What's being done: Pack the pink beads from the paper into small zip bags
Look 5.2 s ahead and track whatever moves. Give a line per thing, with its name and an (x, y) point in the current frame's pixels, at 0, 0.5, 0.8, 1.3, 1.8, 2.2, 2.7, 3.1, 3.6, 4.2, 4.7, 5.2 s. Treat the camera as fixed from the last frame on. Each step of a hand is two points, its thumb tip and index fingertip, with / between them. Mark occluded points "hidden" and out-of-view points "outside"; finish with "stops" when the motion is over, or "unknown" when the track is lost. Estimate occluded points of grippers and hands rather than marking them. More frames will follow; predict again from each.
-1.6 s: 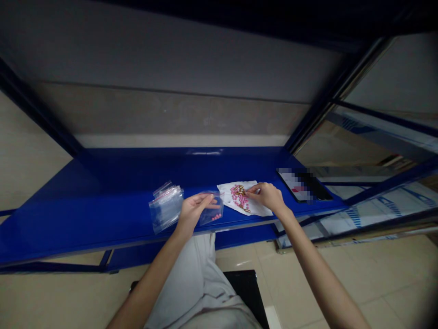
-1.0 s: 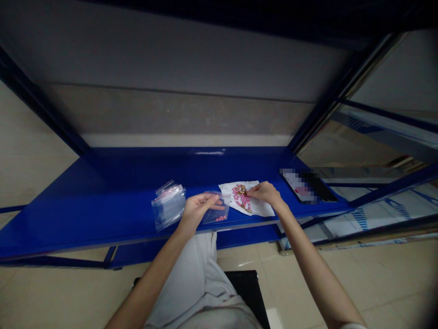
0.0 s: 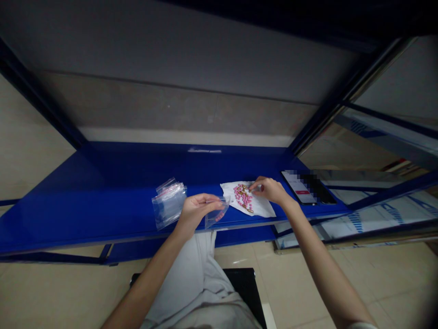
small clear zip bag with pink and gold beads: (217, 212) (217, 210) (220, 212) (220, 213) (220, 212) (217, 209) (216, 206) (220, 205) (217, 203) (217, 207) (210, 205) (210, 214)
small gold bead: hidden (244, 189) (225, 199) (225, 198) hidden hidden hidden hidden hidden hidden hidden hidden
left hand: (224, 203)/(219, 201) (225, 203)/(223, 201) (230, 206)/(227, 202) (231, 205)/(228, 201) (225, 196)/(227, 195) (225, 196)/(227, 195) (215, 189)/(216, 191) (218, 193)/(218, 200) (216, 191)/(216, 196) (214, 195)/(217, 202) (206, 197)/(210, 206) (209, 202)/(211, 213)
right hand: (254, 192)/(250, 191) (249, 192)/(246, 191) (232, 202)/(226, 200) (229, 202)/(224, 198) (226, 201)/(221, 207) (224, 209)/(219, 207) (225, 197)/(223, 194) (224, 196)/(223, 198) (219, 192)/(218, 193) (218, 194)/(219, 194) (214, 197)/(218, 203) (210, 200)/(219, 209)

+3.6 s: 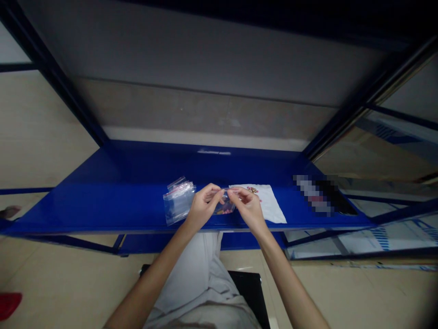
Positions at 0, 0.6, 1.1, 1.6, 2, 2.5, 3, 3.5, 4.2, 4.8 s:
small clear zip bag with pink and gold beads: (225, 203) (225, 207) (218, 205) (218, 213) (217, 212) (222, 213) (224, 218) (226, 219) (223, 220) (220, 222)
left hand: (225, 191)/(225, 196) (223, 195)/(225, 203) (215, 196)/(218, 206) (218, 202)/(219, 212) (215, 199)/(217, 214) (220, 201)/(221, 211) (223, 202)/(225, 215) (225, 204)/(226, 221) (223, 209)/(225, 219) (219, 209)/(221, 223)
right hand: (228, 192)/(227, 193) (227, 194)/(227, 194) (222, 197)/(227, 203) (219, 200)/(228, 209) (222, 199)/(223, 208) (227, 200)/(235, 210) (226, 205)/(233, 213) (228, 205)/(235, 214) (223, 208)/(227, 217) (224, 208)/(231, 217)

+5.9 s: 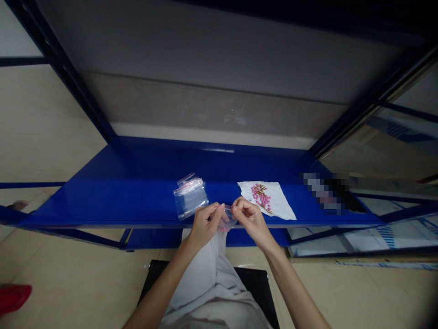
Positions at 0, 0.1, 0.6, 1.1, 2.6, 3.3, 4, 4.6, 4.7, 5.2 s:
small clear zip bag with pink and gold beads: (227, 218) (227, 219) (218, 214) (220, 188) stops
small clear zip bag: hidden hidden hidden hidden (247, 237) (257, 245) (240, 223) (242, 223) (242, 223) (240, 218)
left hand: (223, 207)/(227, 221) (223, 206)/(226, 221) (211, 211)/(215, 214) (200, 206)/(201, 194) (243, 218)/(235, 220) (243, 219)/(246, 222) (240, 218)/(243, 214) (243, 221)/(247, 215) (241, 218)/(248, 219) (243, 220)/(245, 228)
right hand: (233, 207)/(239, 219) (230, 208)/(235, 217) (218, 199)/(224, 206) (217, 174)/(221, 180) (244, 216)/(238, 198) (252, 219)/(246, 221) (237, 227)/(233, 227) (241, 226)/(236, 223) (239, 227)/(235, 223) (272, 204)/(265, 197)

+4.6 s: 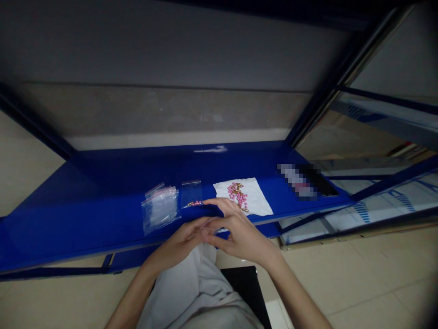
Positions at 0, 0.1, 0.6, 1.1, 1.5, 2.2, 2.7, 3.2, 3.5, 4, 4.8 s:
small clear zip bag: (209, 232) (210, 232) (209, 226) (207, 223) (202, 220) (208, 226) (211, 224) (215, 221) (217, 223) (205, 220) (197, 210)
small pink bead: hidden hidden hidden hidden (246, 195) (218, 218) (216, 219) (212, 221) (210, 223) (207, 226) hidden
left hand: (209, 230)/(218, 221) (208, 227)/(219, 226) (212, 228)/(215, 237) (213, 223)/(214, 225) (210, 216)/(211, 218) (218, 217)/(219, 219) (221, 220)/(222, 218) (215, 212)/(225, 218) (217, 215)/(225, 220) (204, 211)/(207, 214) (194, 205)/(196, 208)
right hand: (206, 237)/(203, 233) (206, 238)/(203, 233) (243, 205)/(236, 198) (249, 196)/(246, 194) (249, 195)/(248, 194) (222, 219)/(220, 217) (224, 221)/(218, 219) (224, 221)/(219, 223) (230, 215)/(224, 220) (251, 206)/(247, 203) (249, 205)/(247, 204)

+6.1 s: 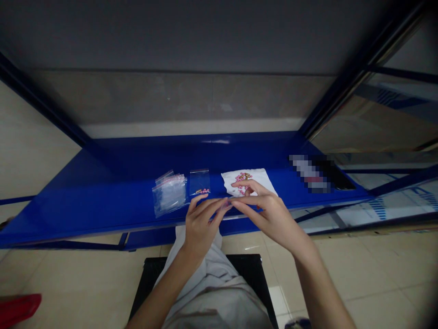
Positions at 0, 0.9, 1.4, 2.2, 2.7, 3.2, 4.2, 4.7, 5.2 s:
small clear zip bag: (221, 209) (223, 210) (225, 211) (226, 209) (212, 205) (212, 217) (216, 221) (216, 220) (214, 217)
left hand: (227, 208)/(230, 202) (225, 201)/(227, 200) (222, 200)/(222, 203) (230, 207)/(227, 197) (216, 199)/(212, 191) (218, 218)/(216, 215) (226, 226)/(221, 212) (221, 219)/(220, 212) (222, 215)/(222, 212)
right hand: (237, 204)/(228, 204) (232, 203)/(230, 202) (230, 204)/(227, 184) (231, 200)/(231, 182) (261, 189)/(258, 189) (256, 192)/(255, 191) (258, 190)/(256, 190) (258, 190)/(258, 191) (249, 195)/(249, 195)

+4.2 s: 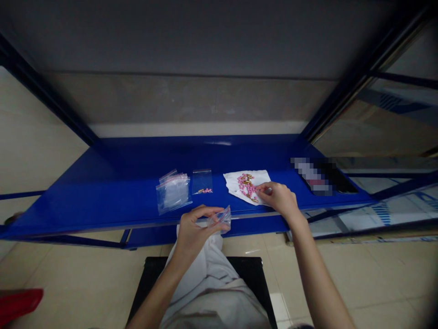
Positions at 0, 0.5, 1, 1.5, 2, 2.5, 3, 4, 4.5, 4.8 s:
small clear zip bag: (218, 219) (218, 218) (216, 215) (219, 215) (222, 217) (223, 213) (228, 218) (230, 202) (226, 206) (219, 201)
small pink bead: hidden (257, 190) (249, 192) (229, 212) (226, 215) hidden hidden hidden hidden hidden
left hand: (228, 224)/(223, 211) (223, 218)/(222, 210) (224, 213)/(224, 211) (225, 211)/(225, 214) (222, 212)/(226, 214) (227, 209)/(230, 208) (224, 208)/(228, 212) (222, 201)/(218, 187) (231, 207)/(232, 205) (220, 198)/(221, 200)
right hand: (260, 191)/(258, 191) (260, 191)/(259, 192) (251, 194)/(251, 194) (233, 214)/(230, 213) (231, 217)/(228, 215) (235, 206)/(232, 192) (230, 210)/(229, 208) (238, 193)/(235, 194) (231, 199)/(229, 200) (254, 185)/(252, 181)

